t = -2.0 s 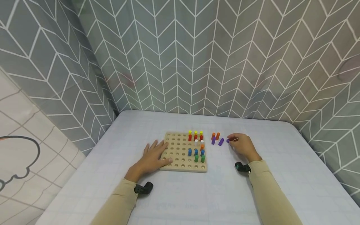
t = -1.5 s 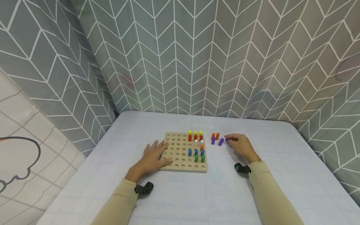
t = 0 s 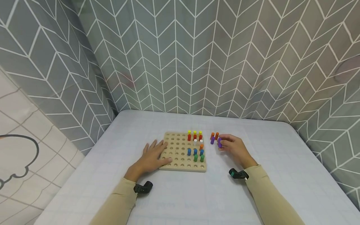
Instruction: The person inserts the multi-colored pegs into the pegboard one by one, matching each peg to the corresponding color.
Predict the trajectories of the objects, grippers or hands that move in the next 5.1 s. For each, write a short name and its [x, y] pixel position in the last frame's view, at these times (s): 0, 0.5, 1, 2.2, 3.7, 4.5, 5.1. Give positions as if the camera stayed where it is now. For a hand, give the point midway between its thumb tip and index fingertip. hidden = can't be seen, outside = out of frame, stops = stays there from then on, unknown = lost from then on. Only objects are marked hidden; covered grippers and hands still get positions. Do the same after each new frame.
purple peg: [219, 143] [214, 150] [209, 155] [205, 162] [203, 164] stops
right hand: [220, 140] [213, 147] [208, 155] [203, 162] [203, 162] [223, 140] [222, 139]

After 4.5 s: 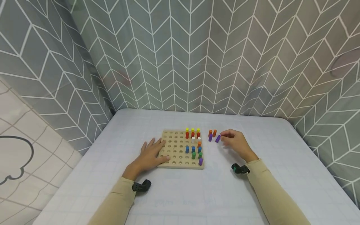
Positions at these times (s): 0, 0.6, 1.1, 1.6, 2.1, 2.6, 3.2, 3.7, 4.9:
purple peg: [218, 139] [218, 139] [218, 138] [217, 138] [217, 138] [214, 139] [208, 144] [202, 147] [196, 156]
right hand: [221, 137] [220, 136] [218, 139] [217, 138] [216, 138] [214, 139] [207, 143] [201, 146] [194, 157]

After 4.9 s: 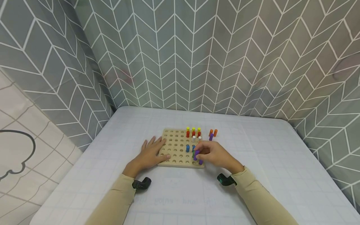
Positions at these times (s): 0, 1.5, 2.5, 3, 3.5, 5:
purple peg: [211, 137] [211, 137] [211, 137] [211, 137] [211, 138] [191, 151]
right hand: [194, 156] [193, 160] [212, 137] [211, 137] [210, 138] [189, 152]

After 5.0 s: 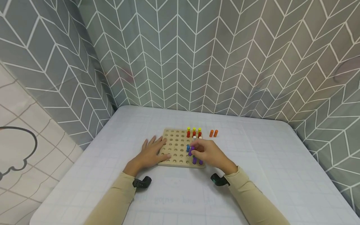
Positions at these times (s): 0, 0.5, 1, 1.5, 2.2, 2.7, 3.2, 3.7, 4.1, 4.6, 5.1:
purple peg: [191, 151] [189, 154] [188, 157] [188, 159] stops
orange peg: [215, 133] [215, 133] [215, 133] [215, 133] [215, 133] [215, 133] [215, 133] [215, 134] [217, 132] [210, 131] [203, 134]
right hand: [189, 152] [188, 155] [186, 159] [186, 160] [197, 144] [221, 133] [218, 133] [216, 132] [218, 131] [211, 128] [203, 131]

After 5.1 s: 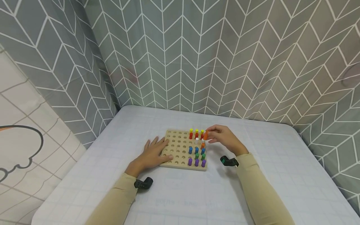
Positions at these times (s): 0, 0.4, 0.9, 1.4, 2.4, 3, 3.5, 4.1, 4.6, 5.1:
orange peg: [206, 136] [201, 137] [197, 140] [196, 142] [196, 143] stops
right hand: [206, 133] [200, 134] [196, 136] [195, 141] [194, 145] [197, 143] [198, 141] [218, 131] [214, 134] [213, 135]

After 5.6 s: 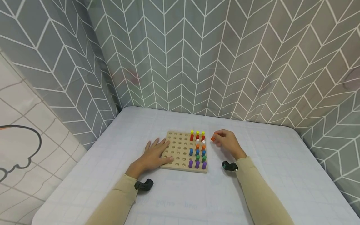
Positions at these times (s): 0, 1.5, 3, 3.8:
orange peg: [214, 137] [193, 139] [191, 145] [192, 146]
right hand: [213, 135] [192, 138] [189, 146] [191, 144]

